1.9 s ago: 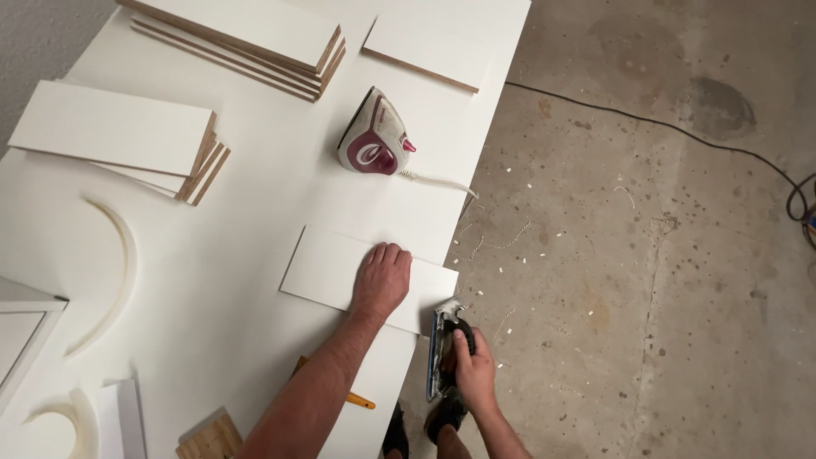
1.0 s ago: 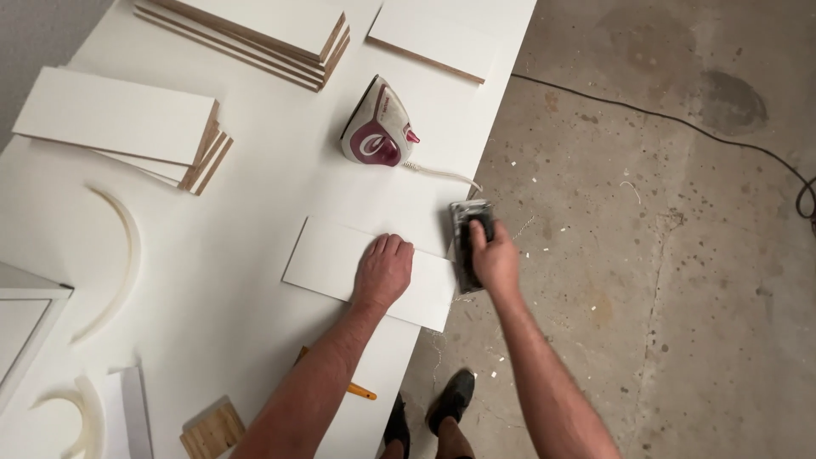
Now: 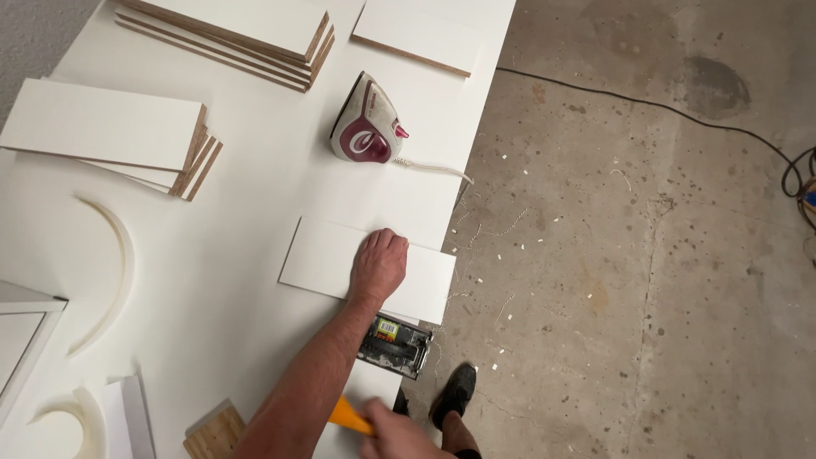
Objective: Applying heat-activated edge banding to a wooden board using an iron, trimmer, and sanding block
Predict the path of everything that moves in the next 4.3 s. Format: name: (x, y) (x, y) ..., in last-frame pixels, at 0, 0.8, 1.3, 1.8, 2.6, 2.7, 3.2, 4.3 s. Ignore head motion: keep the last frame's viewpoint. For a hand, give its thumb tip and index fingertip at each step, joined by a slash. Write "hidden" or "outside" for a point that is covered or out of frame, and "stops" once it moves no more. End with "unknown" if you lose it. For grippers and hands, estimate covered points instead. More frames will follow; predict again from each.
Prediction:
black hand sanding block: (393, 346) (393, 346) (393, 346) (393, 346) (393, 346) (393, 346) (448, 362) (448, 276)
orange plastic scraper: (349, 417) (446, 293) (455, 280) (504, 350) (394, 398) (381, 404) (312, 434) (312, 434)
left hand: (403, 245)/(400, 250) (405, 246)/(401, 249) (405, 247)/(402, 250) (527, 294)/(518, 307) (395, 240)/(374, 234) (382, 231)/(369, 226) (395, 249)/(369, 240) (396, 251)/(369, 244)
right hand: (368, 430)/(371, 412) (443, 305)/(440, 315) (453, 293)/(448, 306) (492, 374)/(485, 373) outside (303, 439)/(306, 443) (450, 354)/(456, 346) (448, 273)/(459, 281)

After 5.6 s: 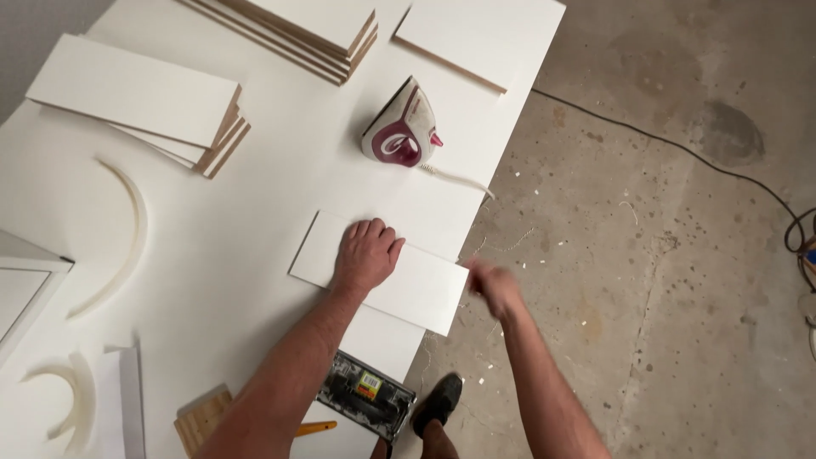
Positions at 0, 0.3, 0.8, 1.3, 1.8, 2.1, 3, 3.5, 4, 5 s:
black hand sanding block: (366, 397) (366, 397) (366, 397) (366, 397) (366, 397) (366, 397) (366, 397) (422, 367) (468, 304) (356, 392)
right hand: (481, 264)/(469, 280) (471, 263)/(457, 273) (445, 326)/(447, 330) (474, 262)/(469, 273) (463, 297)/(456, 295) (454, 320)/(453, 311) (422, 356)/(427, 371) (431, 366)/(435, 351) (474, 297)/(472, 302) (461, 283)/(464, 286)

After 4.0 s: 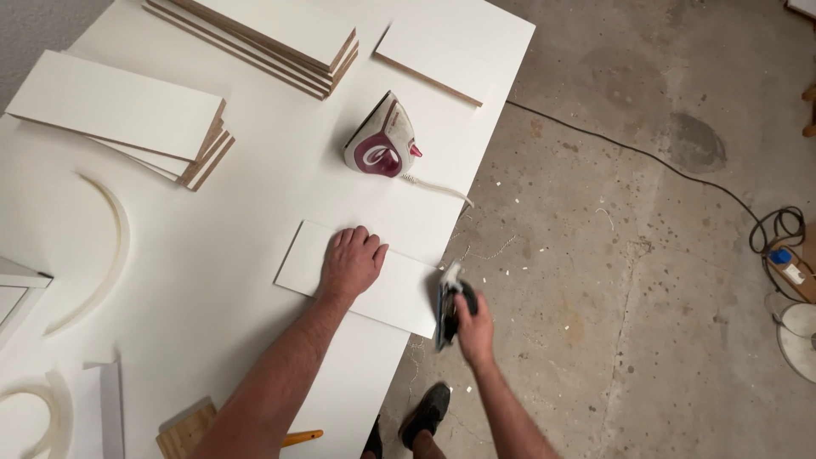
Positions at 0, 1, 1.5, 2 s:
black hand sanding block: (450, 306) (341, 394) stops
right hand: (456, 299)/(454, 304) (443, 286)/(446, 289) (444, 306)/(437, 315) (456, 285)/(441, 289)

